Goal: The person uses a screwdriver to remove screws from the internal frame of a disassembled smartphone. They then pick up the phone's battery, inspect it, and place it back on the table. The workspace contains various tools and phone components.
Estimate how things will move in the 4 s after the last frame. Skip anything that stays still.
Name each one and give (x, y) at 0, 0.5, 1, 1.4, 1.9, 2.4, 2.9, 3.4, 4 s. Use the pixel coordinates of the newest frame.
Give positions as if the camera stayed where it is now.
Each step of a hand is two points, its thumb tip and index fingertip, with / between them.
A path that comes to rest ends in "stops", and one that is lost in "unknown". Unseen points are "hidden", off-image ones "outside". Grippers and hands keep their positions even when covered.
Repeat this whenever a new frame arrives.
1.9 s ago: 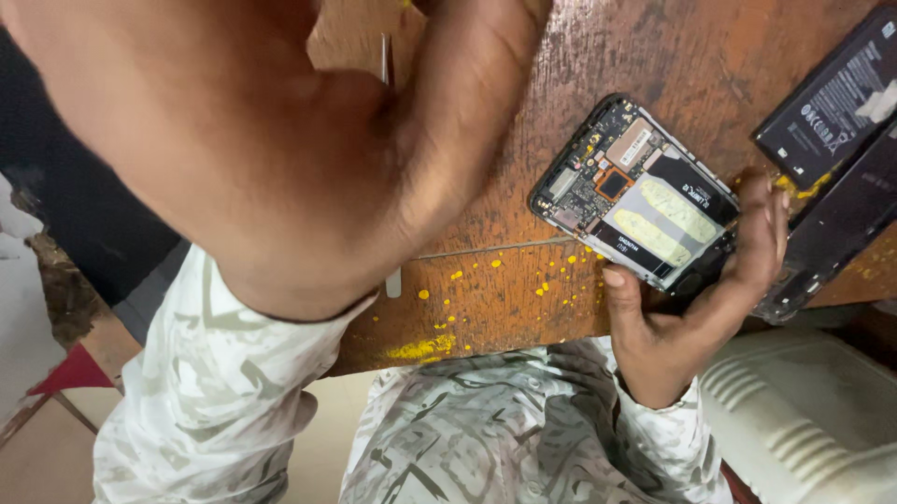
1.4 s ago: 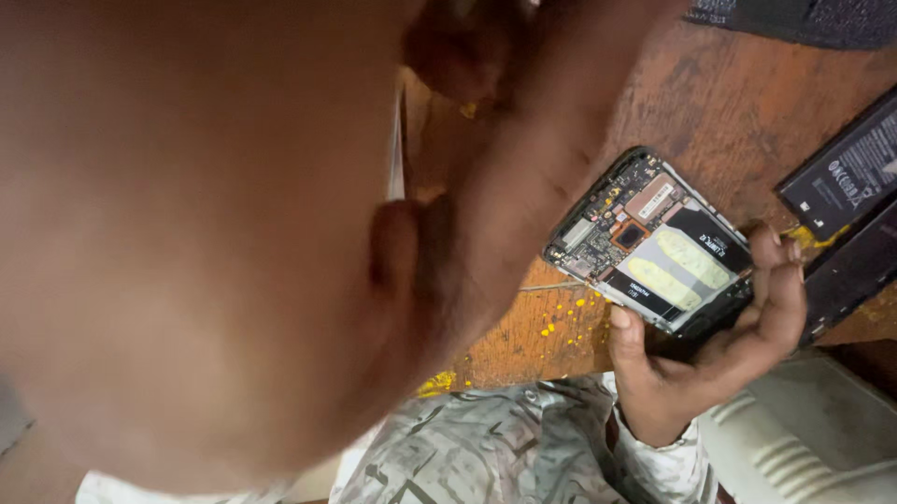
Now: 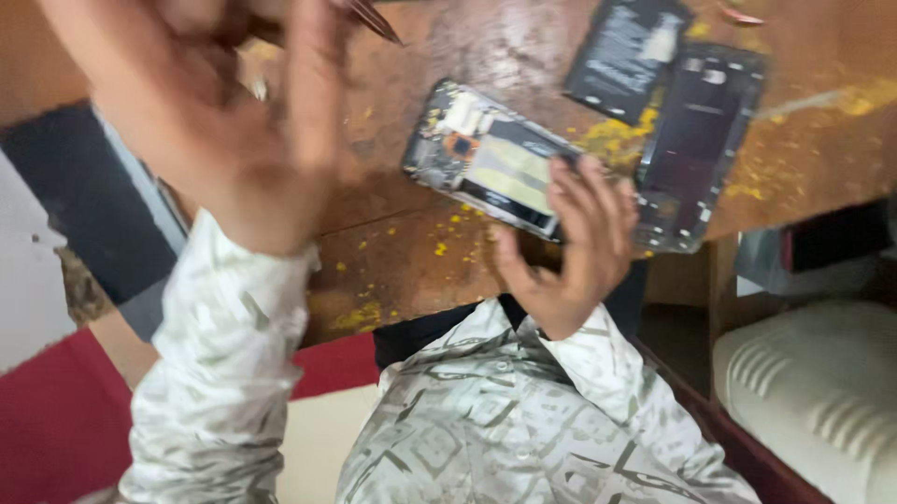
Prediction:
copper precision screwdriver: (362, 11) (757, 110) (757, 115) (748, 120) (746, 119) (739, 122) (364, 75) (337, 85) (352, 83)
disassembled smartphone body: (498, 161) (485, 161) (487, 157) (487, 156) (492, 152) (478, 159) (509, 187) (500, 188) (495, 185)
left hand: (313, 50)/outside (754, 113)/(778, 43) (759, 134)/(788, 83) (745, 140)/(778, 92) (748, 136)/(771, 99) (731, 121)/(755, 63) (358, 62)/(272, 10) (331, 77)/(267, 22) (343, 74)/(285, 16)
right hand: (502, 224)/(555, 182) (510, 234)/(547, 189) (504, 232)/(541, 196) (503, 230)/(542, 195) (504, 229)/(544, 190) (499, 234)/(562, 171) (487, 234)/(565, 162) (489, 233)/(564, 167) (480, 236)/(559, 173)

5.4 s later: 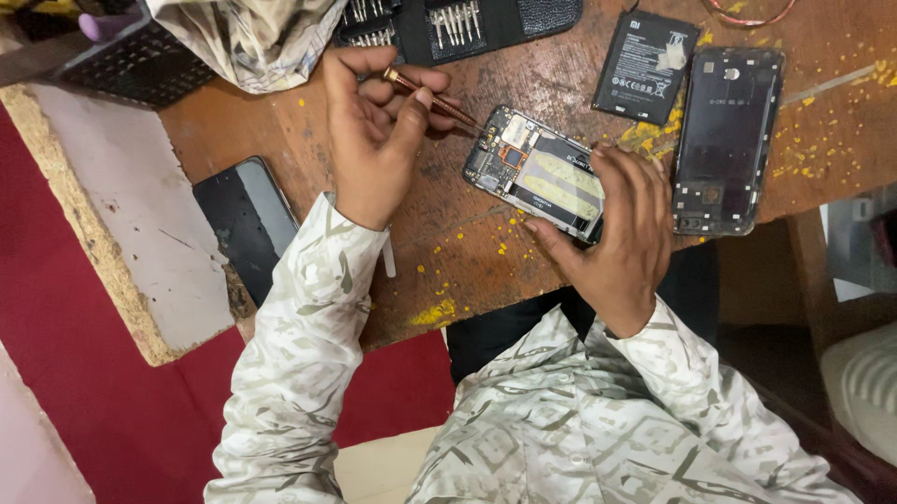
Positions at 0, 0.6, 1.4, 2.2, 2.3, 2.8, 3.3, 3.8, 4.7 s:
disassembled smartphone body: (544, 174) (545, 173) (546, 173) (546, 172) (546, 173) (546, 170) (529, 165) stops
right hand: (533, 221)/(597, 157) (535, 220)/(599, 157) (536, 220)/(600, 157) (536, 220)/(601, 157) (537, 221)/(602, 158) (529, 224)/(600, 148) (477, 204)/(485, 108) (483, 202)/(489, 118) (488, 205)/(496, 111)

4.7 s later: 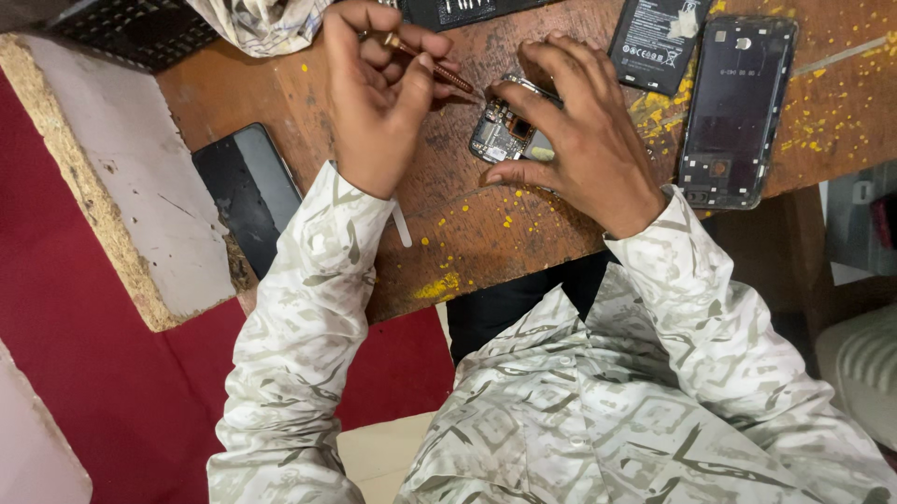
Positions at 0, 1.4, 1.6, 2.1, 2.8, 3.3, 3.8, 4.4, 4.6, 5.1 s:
copper precision screwdriver: (433, 66) (458, 91) (460, 94) (458, 95) (458, 95) (461, 97) (475, 88) (461, 89) (472, 88) (502, 86)
disassembled smartphone body: (533, 143) (547, 160) stops
left hand: (423, 56)/(393, 28) (466, 99)/(435, 73) (470, 100)/(439, 79) (466, 99)/(435, 73) (467, 94)/(435, 72) (483, 100)/(453, 73) (502, 94)/(481, 73) (484, 87)/(469, 65) (481, 86)/(484, 60) (496, 94)/(481, 60)
right hand: (491, 186)/(498, 88) (554, 211)/(594, 142) (553, 212)/(595, 142) (553, 212)/(596, 143) (552, 212)/(595, 143) (552, 211)/(595, 142) (554, 209)/(593, 142) (552, 209)/(591, 141) (553, 209)/(591, 141) (554, 208)/(596, 136)

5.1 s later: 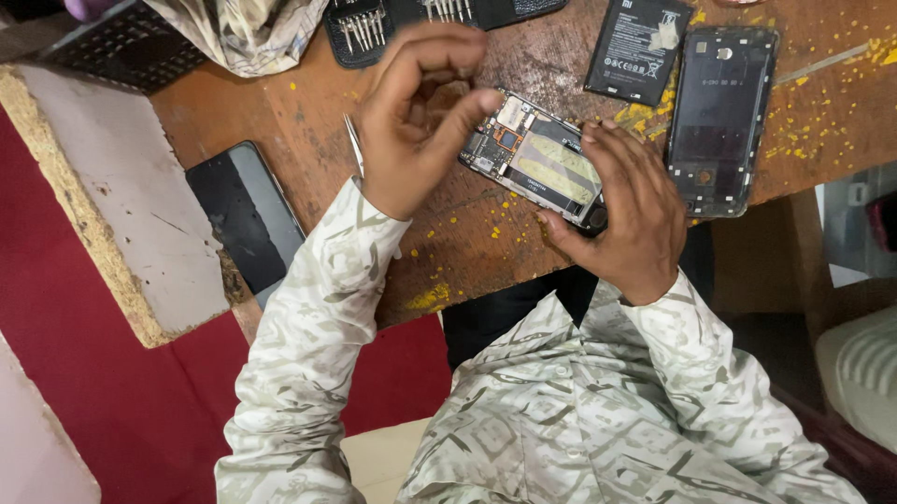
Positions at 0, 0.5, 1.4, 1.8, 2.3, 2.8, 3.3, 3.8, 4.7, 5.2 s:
copper precision screwdriver: (492, 87) (524, 85) (588, 56) (445, 45) (452, 71) (464, 76) (463, 76) (470, 76) hidden hidden
left hand: (486, 96)/(470, 62) (491, 99)/(469, 70) (569, 66)/(625, 12) (439, 43)/outside (447, 60)/(430, 15) (460, 62)/(443, 22) (459, 64)/(445, 20) (480, 87)/(464, 45) (470, 73)/(470, 48) (475, 80)/(497, 63)

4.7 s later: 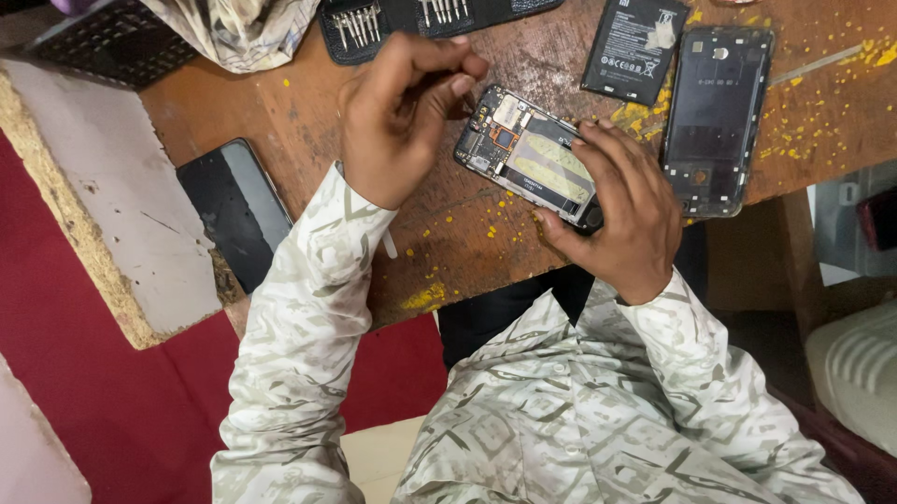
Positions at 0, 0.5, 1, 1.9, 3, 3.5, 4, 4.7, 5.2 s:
copper precision screwdriver: hidden hidden hidden (453, 78) (464, 91) (431, 66) (410, 150) (390, 230) (400, 198)
left hand: (460, 78)/(460, 53) (466, 85)/(487, 68) (495, 92)/(495, 73) (466, 72)/(463, 52) (471, 82)/(482, 43) (459, 72)/(449, 22) (415, 223)/(428, 192) (425, 258)/(386, 231) (429, 254)/(410, 221)
right hand: (543, 207)/(577, 148) (540, 207)/(576, 148) (541, 207)/(577, 146) (542, 209)/(579, 147) (541, 211)/(589, 138) (546, 229)/(596, 168) (635, 335)/(691, 300) (642, 368)/(713, 330) (612, 365)/(664, 314)

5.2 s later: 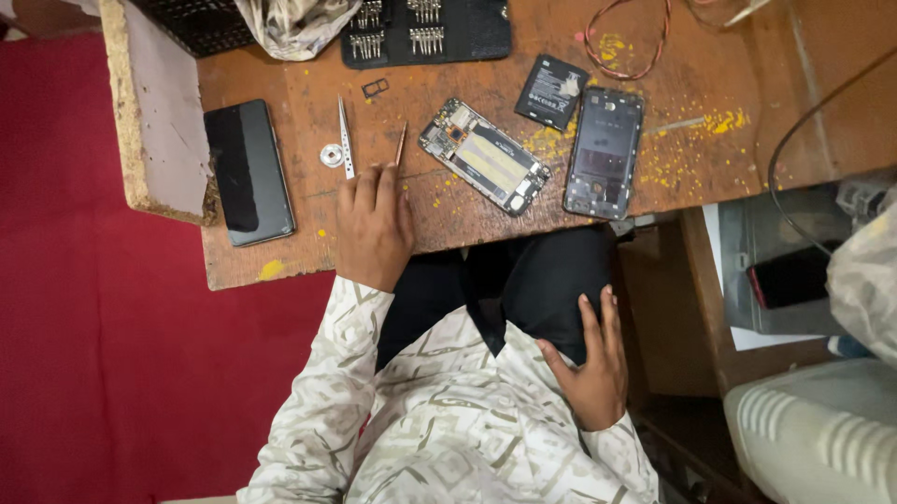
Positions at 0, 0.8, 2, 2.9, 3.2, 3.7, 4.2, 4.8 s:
disassembled smartphone body: (485, 157) (485, 157) (485, 157) (485, 157) (485, 157) (492, 147) (491, 137) (492, 111)
black phone battery: (552, 92) (552, 92) (552, 92) (552, 92) (552, 92) (562, 87) (576, 88) (548, 136)
left hand: (400, 197)/(390, 163) (406, 190)/(398, 158) (407, 193)/(387, 161) (405, 188)/(384, 155) (530, 219)/(489, 173) (479, 218)/(478, 174) (460, 207)/(474, 157) (501, 187)/(472, 137)
right hand: (541, 342)/(585, 296) (564, 268)/(572, 246) (601, 264)/(593, 293) (546, 307)/(551, 273) (592, 182)/(604, 156) (564, 139)/(592, 59) (575, 103)/(596, 56) (584, 119)/(585, 99)

